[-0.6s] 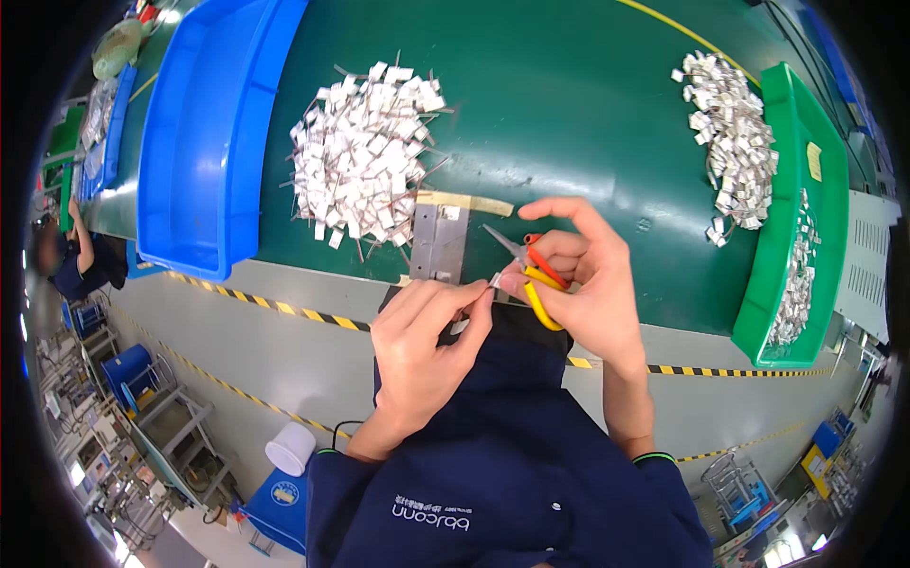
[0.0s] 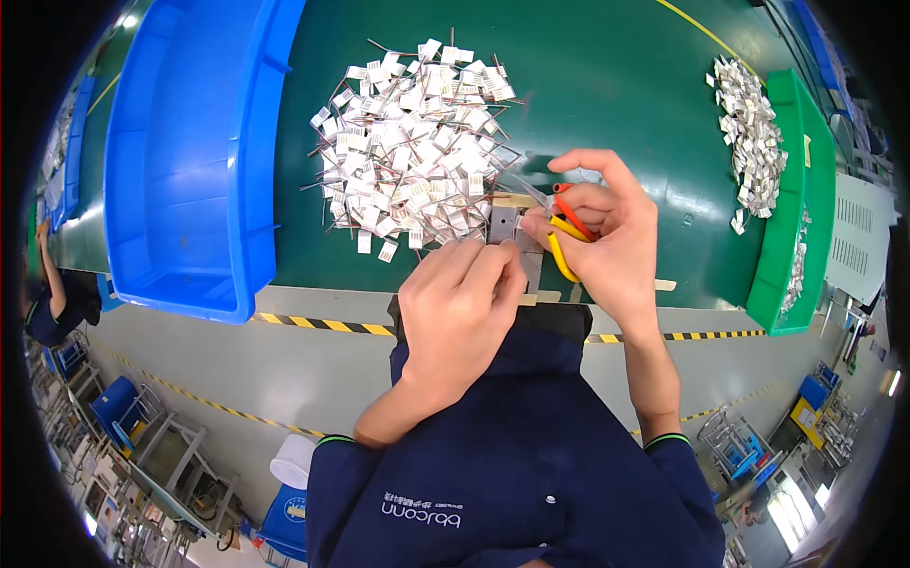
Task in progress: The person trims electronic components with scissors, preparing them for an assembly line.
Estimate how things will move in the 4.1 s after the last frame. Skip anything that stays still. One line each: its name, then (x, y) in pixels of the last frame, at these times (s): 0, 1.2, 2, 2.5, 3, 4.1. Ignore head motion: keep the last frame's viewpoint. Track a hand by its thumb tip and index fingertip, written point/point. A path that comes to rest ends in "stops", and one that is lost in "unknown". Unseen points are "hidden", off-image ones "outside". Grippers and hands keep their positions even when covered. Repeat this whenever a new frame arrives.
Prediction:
yellow and red handled scissors: (559, 222) (556, 205) (592, 247) (583, 269) stops
small white component with wire lead: hidden hidden (507, 294) (504, 296) hidden (537, 281)
left hand: (504, 261)/(501, 265) (505, 266)/(504, 259) (508, 279)/(503, 288) (505, 280)/(499, 290) (507, 287)/(502, 300) (520, 291)/(514, 277)
right hand: (540, 224)/(557, 170) (539, 210)/(573, 139) (576, 251)/(574, 224) (579, 266)/(573, 257) (574, 265)/(573, 259) (549, 290)/(579, 230)

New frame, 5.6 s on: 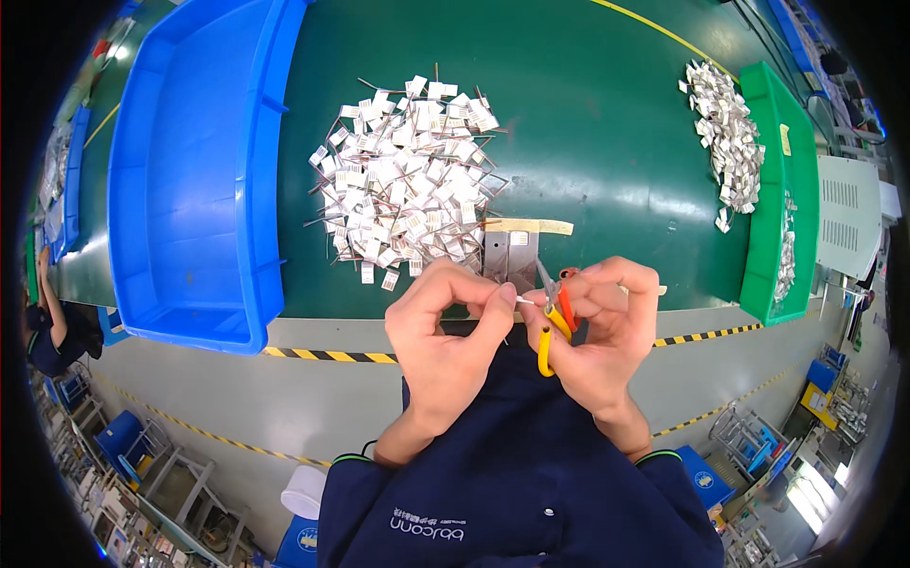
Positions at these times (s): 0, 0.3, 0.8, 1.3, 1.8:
yellow and red handled scissors: (555, 312) (548, 312) (577, 304) (582, 280) (583, 284)
left hand: (506, 290)/(494, 299) (505, 288)/(490, 298) (449, 273)/(442, 275) (517, 298)/(518, 281) (517, 287)/(517, 276)
right hand: (531, 309)/(587, 275) (534, 315)/(582, 278) (540, 299)/(592, 263) (543, 292)/(584, 242) (540, 297)/(591, 245)

